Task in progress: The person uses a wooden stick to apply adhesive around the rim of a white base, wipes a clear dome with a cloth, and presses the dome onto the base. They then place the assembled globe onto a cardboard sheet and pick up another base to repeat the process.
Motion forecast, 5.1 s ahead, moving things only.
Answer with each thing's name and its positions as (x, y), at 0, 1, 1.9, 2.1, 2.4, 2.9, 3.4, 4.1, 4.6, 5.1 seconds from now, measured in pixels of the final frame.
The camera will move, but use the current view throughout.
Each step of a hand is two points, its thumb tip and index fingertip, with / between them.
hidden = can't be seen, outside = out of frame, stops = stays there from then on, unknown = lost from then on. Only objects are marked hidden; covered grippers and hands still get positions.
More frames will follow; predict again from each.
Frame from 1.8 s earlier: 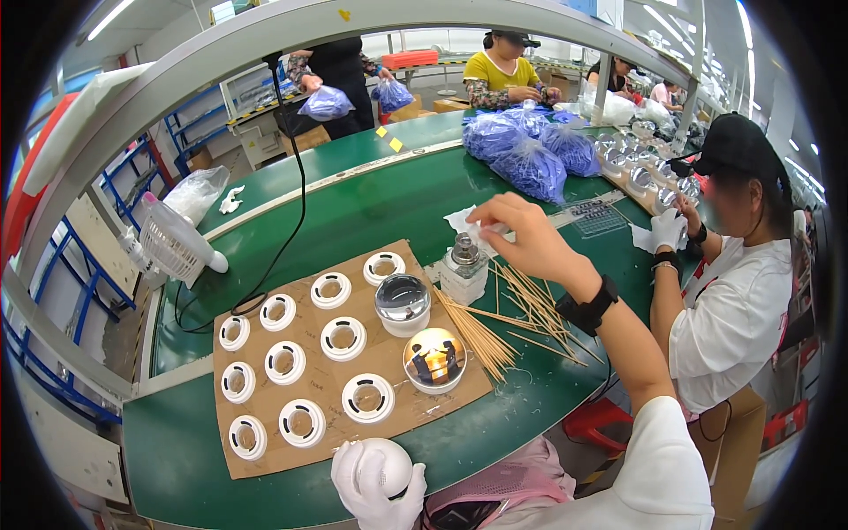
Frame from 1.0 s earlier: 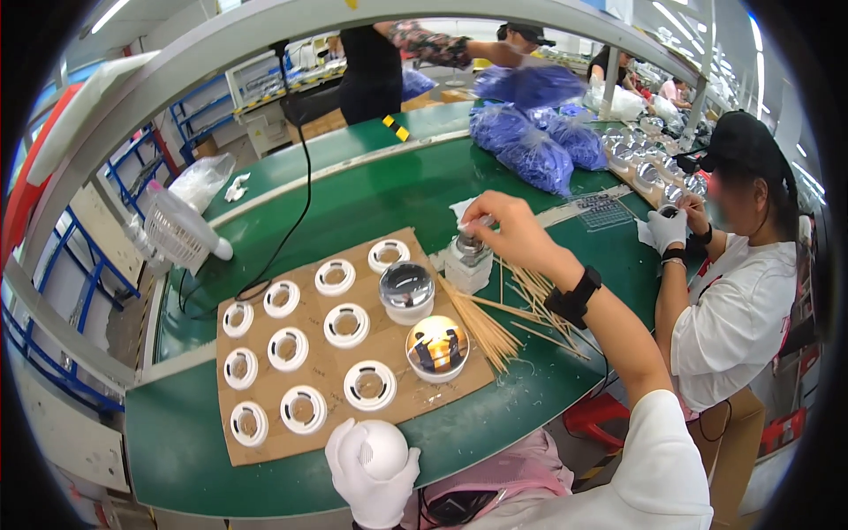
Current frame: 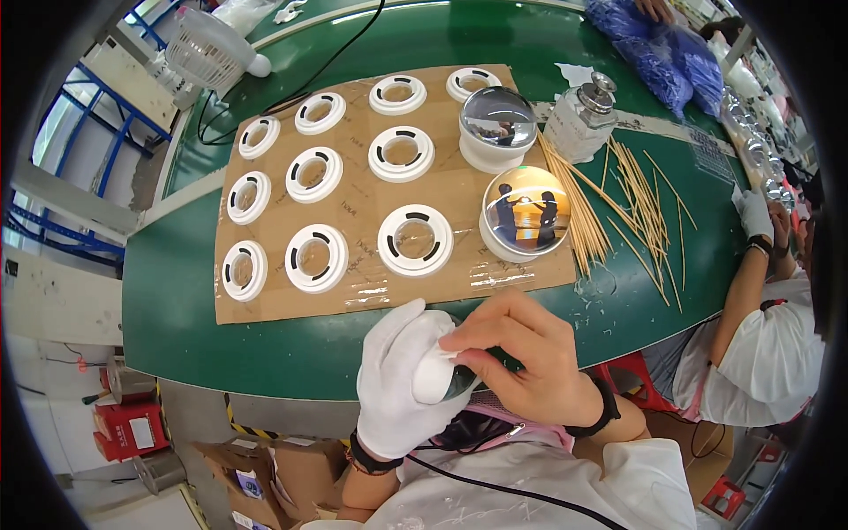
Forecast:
clear glass globe with white base: (440, 367) (434, 346) (442, 348) (446, 365) (436, 358) (456, 383) (433, 376) (450, 342) (495, 334) (509, 340)
small white wiping cloth: (448, 351) (444, 358) (460, 368) (464, 333) (462, 337) (481, 368) (487, 351) (478, 341) (497, 329) (504, 316)
left hand: (463, 375)/(439, 322) (478, 360)/(422, 305) (484, 367)/(436, 311) (485, 380)/(440, 322) (483, 371)/(414, 320) (507, 412)/(442, 353) (441, 445)/(399, 323) (415, 367)/(431, 278) (542, 387)/(489, 287) (549, 385)/(500, 291)
right hand: (460, 360)/(451, 342) (457, 378)/(447, 373) (487, 380)/(455, 381) (489, 345)/(462, 344) (487, 360)/(456, 360) (483, 360)/(472, 358) (483, 362)/(481, 346) (471, 363)/(477, 335) (515, 344)/(505, 323) (515, 344)/(506, 325)

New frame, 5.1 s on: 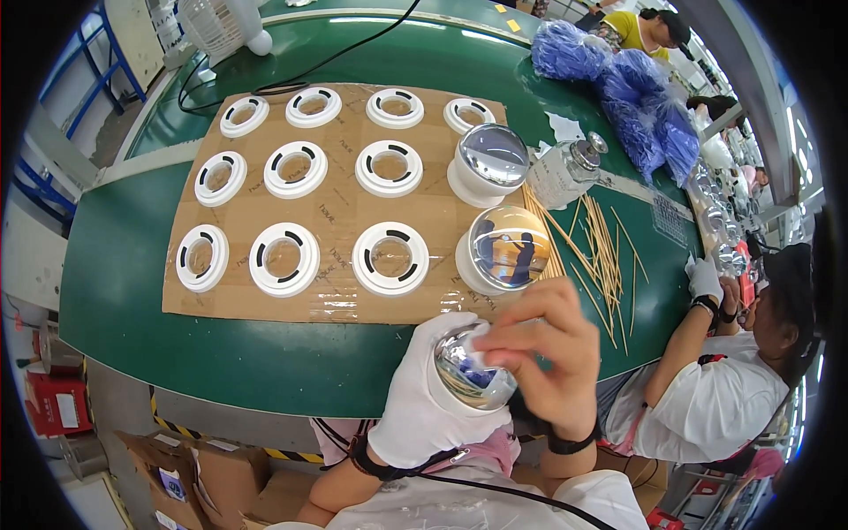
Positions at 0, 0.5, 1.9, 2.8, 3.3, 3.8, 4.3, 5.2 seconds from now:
clear glass globe with white base: (473, 368) (465, 374) (436, 361) (421, 373) (430, 382) (432, 360) (429, 356) (422, 371)
small white wiping cloth: (477, 346) (470, 345) (455, 409) (478, 385) (452, 384) (435, 410) (435, 398) (462, 376)
left hand: (509, 414)/(469, 320) (503, 418)/(463, 327) (461, 423)/(417, 310) (380, 423)/(413, 317) (405, 431)/(436, 331) (361, 374)/(424, 327) (398, 395)/(427, 324) (347, 363)/(425, 331)
right hand: (484, 373)/(480, 354) (489, 357)/(485, 348) (466, 421)/(451, 411) (481, 389)/(482, 384) (466, 393)/(456, 385) (429, 428)/(434, 408) (434, 408)/(455, 391) (447, 384)/(483, 402)

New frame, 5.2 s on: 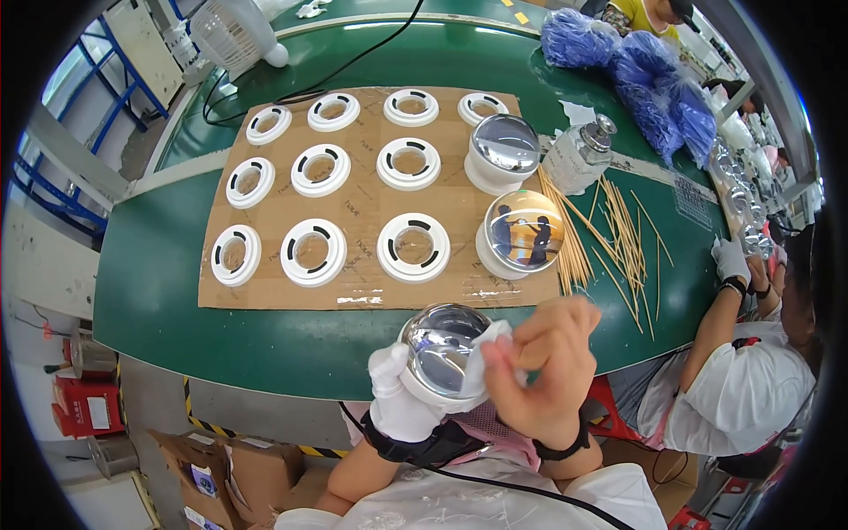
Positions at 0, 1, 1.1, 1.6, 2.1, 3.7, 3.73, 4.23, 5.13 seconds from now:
clear glass globe with white base: (448, 354) (463, 354) (455, 359) (448, 359) (463, 365) (473, 360) (471, 364) (489, 372) (491, 394)
small white wiping cloth: (485, 355) (472, 378) (496, 347) (487, 352) (511, 354) (460, 368) (470, 357) (462, 389) (507, 363)
left hand: (376, 345)/(452, 316) (423, 365)/(460, 315) (416, 368)/(461, 316) (407, 357)/(456, 313) (400, 351)/(473, 315) (437, 342)/(479, 317) (447, 349)/(483, 321) (470, 362)/(498, 343) (481, 366)/(503, 339)
right hand: (471, 364)/(504, 379) (472, 369)/(509, 391) (485, 349)/(523, 367) (473, 378)/(501, 363) (513, 373)/(516, 364) (452, 388)/(465, 387) (459, 375)/(477, 372) (485, 407)/(476, 395) (516, 405)/(499, 372)

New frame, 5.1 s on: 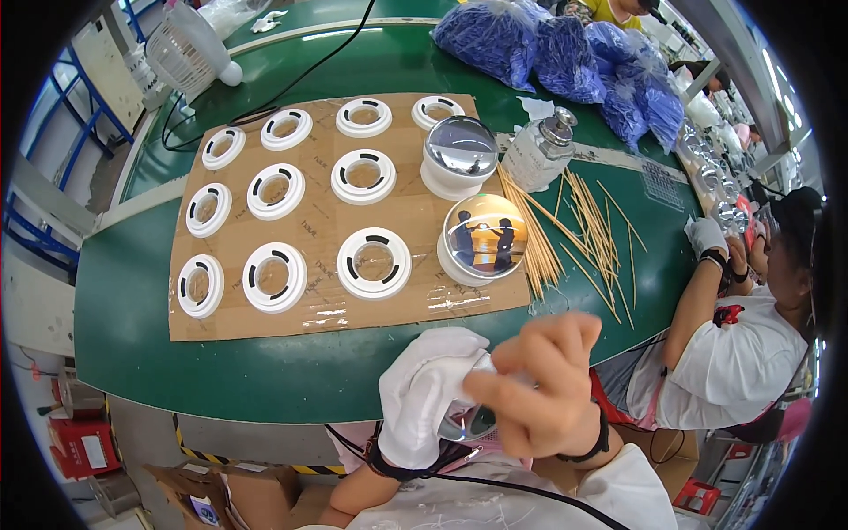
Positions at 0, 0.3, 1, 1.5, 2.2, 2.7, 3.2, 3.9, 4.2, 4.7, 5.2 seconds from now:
clear glass globe with white base: (466, 407) (468, 407) (450, 407) (416, 399) (372, 375) (399, 347) (449, 358) (431, 366) (456, 364) (459, 380) (431, 364)
small white wiping cloth: (478, 375) (481, 376) (469, 384) (447, 364) (433, 367) (413, 407) (421, 380) (482, 355) (433, 420) (489, 343) (526, 354)
left hand: (451, 380)/(473, 349) (451, 385)/(475, 353) (448, 439)/(448, 344) (342, 400)/(389, 339) (291, 370)/(333, 322) (319, 378)/(347, 303) (407, 344)/(429, 310) (358, 342)/(415, 309) (398, 341)/(439, 311) (419, 360)/(458, 334) (356, 371)/(415, 294)
right hand: (493, 415)/(471, 385) (496, 420)/(470, 396) (483, 378)/(478, 372) (458, 372)/(455, 363) (432, 380)/(435, 364) (417, 413)/(423, 402) (421, 381)/(426, 362) (486, 382)/(485, 369) (453, 427)/(435, 413) (494, 350)/(503, 348) (531, 374)/(542, 365)

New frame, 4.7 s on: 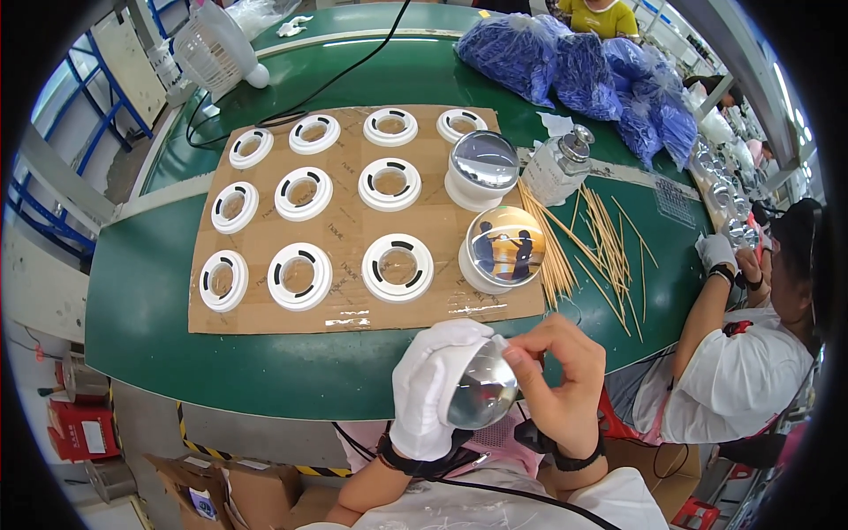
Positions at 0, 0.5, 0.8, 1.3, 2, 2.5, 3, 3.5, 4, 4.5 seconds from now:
clear glass globe with white base: (474, 382) (449, 365) (460, 359) (464, 373) (452, 364) stops
small white wiping cloth: (504, 347) (539, 359) (455, 414) (479, 372) (487, 388) (476, 332) (466, 319) (470, 343) (480, 366) (480, 365)
left hand: (438, 360)/(475, 338) (378, 368)/(435, 299) (389, 352)/(439, 296) (424, 360)/(461, 318) (370, 341)/(447, 311) (362, 350)/(440, 316) (372, 346)/(452, 313) (398, 352)/(445, 321) (392, 346)/(457, 321) (393, 344)/(460, 323)
right hand: (508, 354)/(517, 353) (542, 378)/(553, 370) (466, 436)/(465, 434) (492, 385)/(499, 371) (483, 407)/(461, 404) (479, 382)/(481, 340) (466, 409)/(463, 342) (494, 425)/(470, 358) (492, 430)/(486, 412) (497, 385)/(503, 368)

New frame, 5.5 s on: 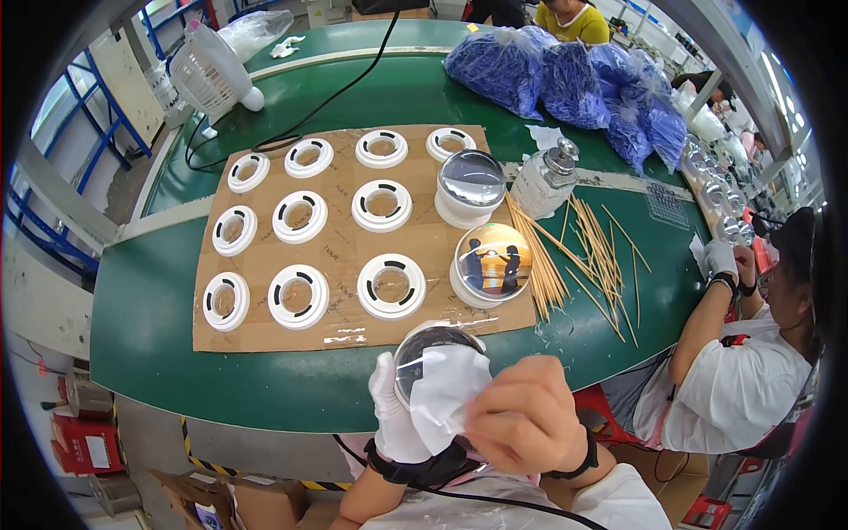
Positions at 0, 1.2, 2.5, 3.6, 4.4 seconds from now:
clear glass globe with white base: (439, 366) (434, 376) (433, 373) (433, 376) (427, 381)
small white wiping cloth: (448, 392) (443, 370) (437, 368) (435, 376) (430, 383)
left hand: (358, 353)/(442, 339) (364, 350)/(433, 329) (357, 355)/(421, 330) (369, 360)/(425, 334) (381, 358)/(402, 338)
right hand: (469, 427)/(469, 422) (490, 404)/(472, 404) (456, 420)/(438, 416) (469, 420)/(470, 363) (478, 396)/(465, 353)

